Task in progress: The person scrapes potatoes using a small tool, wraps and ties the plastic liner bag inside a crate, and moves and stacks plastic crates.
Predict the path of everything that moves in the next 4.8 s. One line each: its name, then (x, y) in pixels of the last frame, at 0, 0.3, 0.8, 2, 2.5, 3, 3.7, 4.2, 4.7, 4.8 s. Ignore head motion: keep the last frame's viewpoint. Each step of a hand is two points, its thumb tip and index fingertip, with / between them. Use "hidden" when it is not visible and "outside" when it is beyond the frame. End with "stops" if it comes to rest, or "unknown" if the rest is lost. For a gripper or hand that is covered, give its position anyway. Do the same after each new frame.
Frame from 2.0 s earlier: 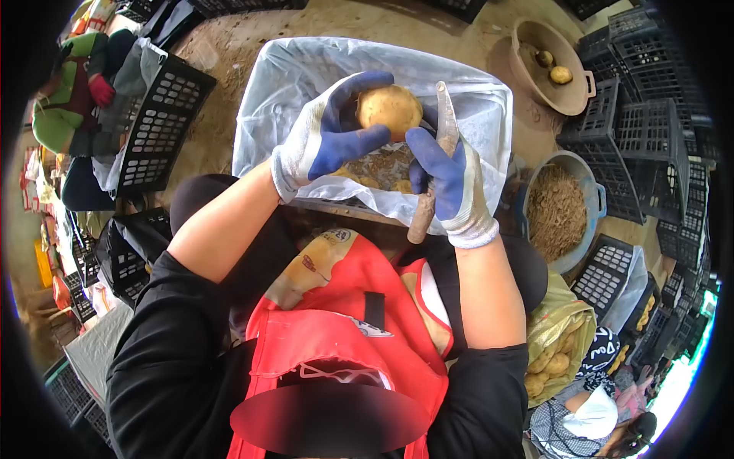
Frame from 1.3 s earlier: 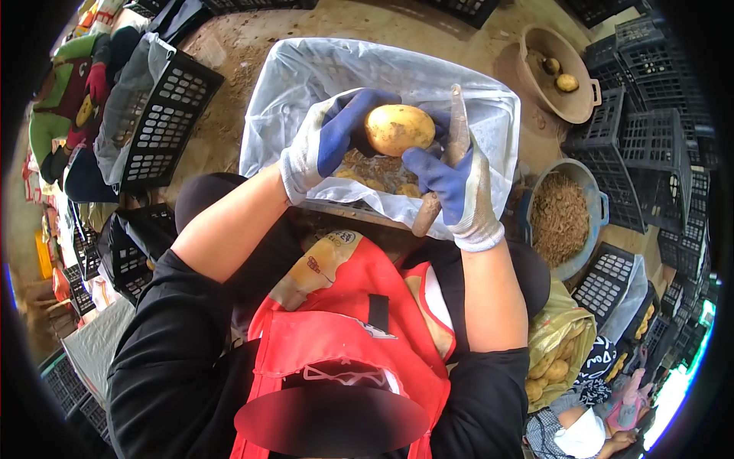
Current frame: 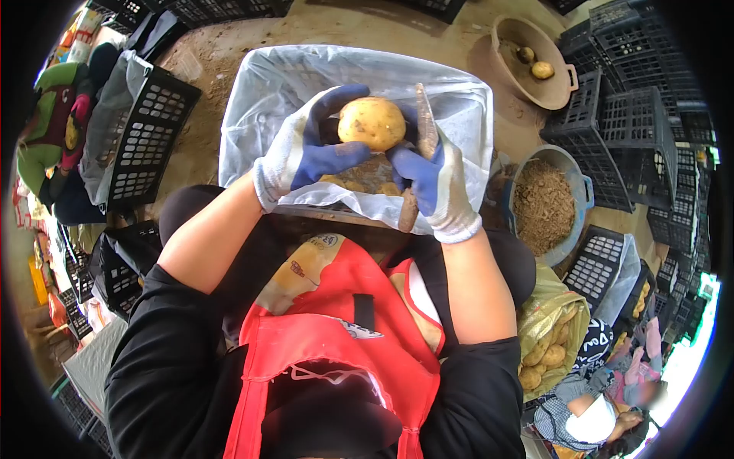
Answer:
wooden-handled knife: (423, 156) (438, 157) (411, 150) (470, 139) (476, 96) (461, 99) (499, 112) (474, 92) (534, 152) (533, 146)
yellow potato: (372, 124) (357, 114) (297, 119) (335, 138) (323, 140) (336, 149) hidden hidden hidden hidden
left hand: (364, 154)/(364, 94) (347, 128)/(350, 86) (302, 132)/(298, 91) (332, 154)/(349, 114) (319, 150)/(328, 111) (336, 155)/(346, 121) (159, 172)/(161, 147) (149, 264)/(142, 250) (294, 79)/(306, 64) (358, 113)/(366, 102)
right hand: (398, 151)/(392, 116) (423, 135)/(422, 97) (438, 111)/(433, 110) (477, 117)/(461, 124) (450, 120)/(457, 105) (445, 132)/(452, 99) (488, 125)/(466, 132) (496, 71)/(480, 88) (572, 129)/(550, 134) (571, 135)/(550, 114)

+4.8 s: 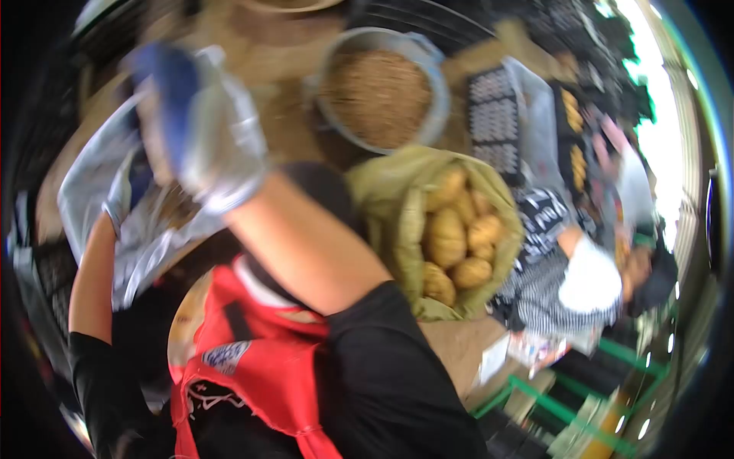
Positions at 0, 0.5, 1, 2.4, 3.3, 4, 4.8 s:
wooden-handled knife: (149, 120) (165, 72) (181, 37) (132, 184) (137, 177) (132, 189) (135, 191)
left hand: (143, 168)/(146, 152) (195, 200)/(193, 189) (202, 188)/(200, 171) (118, 232)/(105, 178) (140, 223)/(105, 185) (117, 231)/(106, 180) (106, 221)/(112, 186)
right hand: (192, 51)/(143, 76) (157, 68)/(146, 81) (169, 68)/(172, 46) (104, 192)/(120, 181) (112, 192)/(126, 178) (108, 184)/(120, 185) (108, 195)/(126, 194)

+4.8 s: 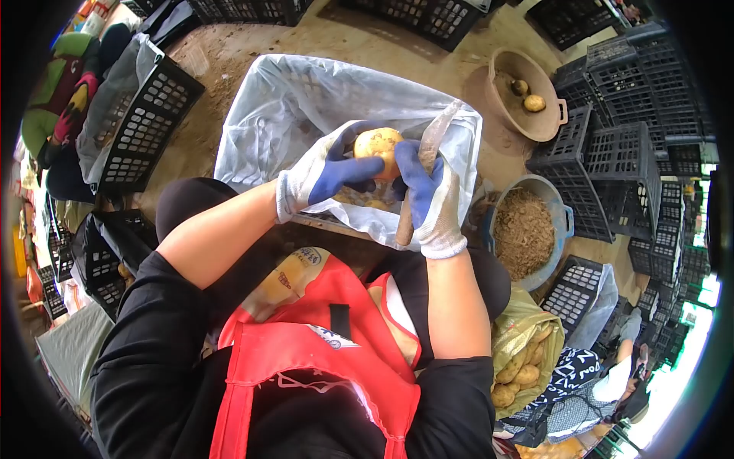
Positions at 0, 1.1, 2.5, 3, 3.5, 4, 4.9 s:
wooden-handled knife: (422, 170) (424, 171) (549, 288) (488, 144) (486, 156) (389, 177) (402, 157)
yellow potato with brown patches: hidden hidden hidden (343, 201) (314, 170) (362, 140) (367, 135)
left hand: (381, 157)/(386, 133) (381, 188)/(391, 135) (333, 135)/(337, 122) (340, 207)/(341, 190) (327, 171)/(328, 169) (366, 173)/(373, 108) (365, 168)/(378, 108)
right hand: (403, 145)/(397, 156) (417, 145)/(407, 151) (566, 270)/(557, 235) (496, 128)/(485, 114) (498, 138)/(484, 123) (392, 147)/(369, 153) (373, 157)/(385, 116)

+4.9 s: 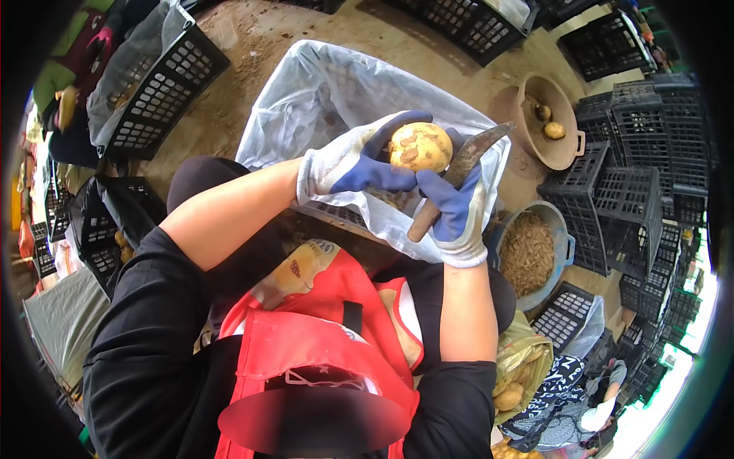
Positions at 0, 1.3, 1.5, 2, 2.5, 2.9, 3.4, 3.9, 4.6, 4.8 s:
wooden-handled knife: (452, 179) (449, 187) (448, 186) (453, 184) (456, 188) (453, 185) (471, 188) (448, 198) (439, 195) (432, 193)
yellow potato with brown patches: (420, 150) (422, 149) (418, 151) (416, 149) (423, 151) (420, 153) (420, 166) (417, 155) (405, 135) (408, 140)
left hand: (415, 184)/(430, 123) (414, 143)/(418, 127) (411, 133)/(423, 126) (405, 130)/(422, 121) (406, 131)/(422, 122) (411, 155)/(423, 124) (427, 174)/(436, 147) (420, 190)/(432, 125) (410, 174)/(409, 103) (416, 178)/(414, 112)
right hand: (427, 175)/(440, 134) (449, 157)/(430, 153) (433, 169)/(429, 144) (419, 178)/(436, 134) (429, 171)/(439, 140) (426, 168)/(438, 141) (465, 158)/(454, 154) (438, 164)/(433, 157) (454, 166)/(437, 166) (438, 169)/(422, 175)

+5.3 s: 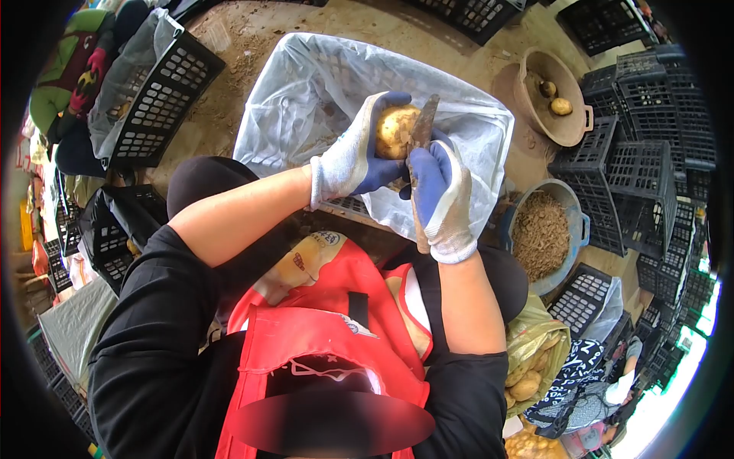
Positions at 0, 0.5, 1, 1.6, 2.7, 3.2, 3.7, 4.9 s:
wooden-handled knife: (419, 172) (436, 167) (413, 173) (408, 176) (430, 182) (429, 220) (428, 250) (508, 147)
yellow potato with brown patches: (399, 131) (401, 123) (396, 130) (392, 128) (374, 120) (98, 233) hidden hidden
small yellow potato: hidden hidden hidden hidden hidden hidden (402, 216) (403, 137)
left hand: (406, 167)/(407, 102) (407, 156)/(409, 90) (400, 157)/(399, 94) (401, 154)/(387, 90) (359, 138)/(386, 96) (118, 251)/(124, 240) (130, 207)/(130, 192) (385, 131)/(393, 126)
right hand: (417, 154)/(411, 145) (441, 144)/(428, 157) (414, 153)/(407, 152) (412, 155)/(403, 151) (446, 126)/(424, 136) (396, 194)/(397, 183) (371, 249)/(370, 244) (508, 140)/(496, 141)

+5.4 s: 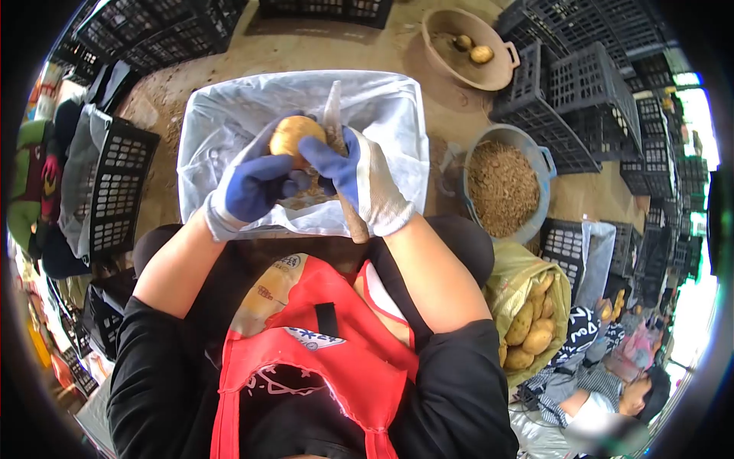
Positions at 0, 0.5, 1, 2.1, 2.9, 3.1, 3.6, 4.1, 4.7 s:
wooden-handled knife: (341, 161) (337, 153) (347, 146) (350, 158) (348, 151) (348, 150) (348, 167) (338, 167) (351, 172)
left hand: (287, 158)/(301, 123) (298, 159)/(303, 116) (287, 137)/(304, 120) (300, 163)/(304, 121) (305, 166)/(297, 108) (305, 173)/(303, 116) (308, 173)/(307, 118) (286, 153)/(297, 114) (302, 159)/(297, 108)
right hand: (308, 139)/(314, 150) (310, 131)/(318, 136) (311, 132)/(318, 120) (318, 136)/(322, 138) (309, 139)/(318, 118) (311, 139)/(325, 125) (337, 118)/(329, 135) (321, 129)/(308, 136) (329, 132)/(319, 140)

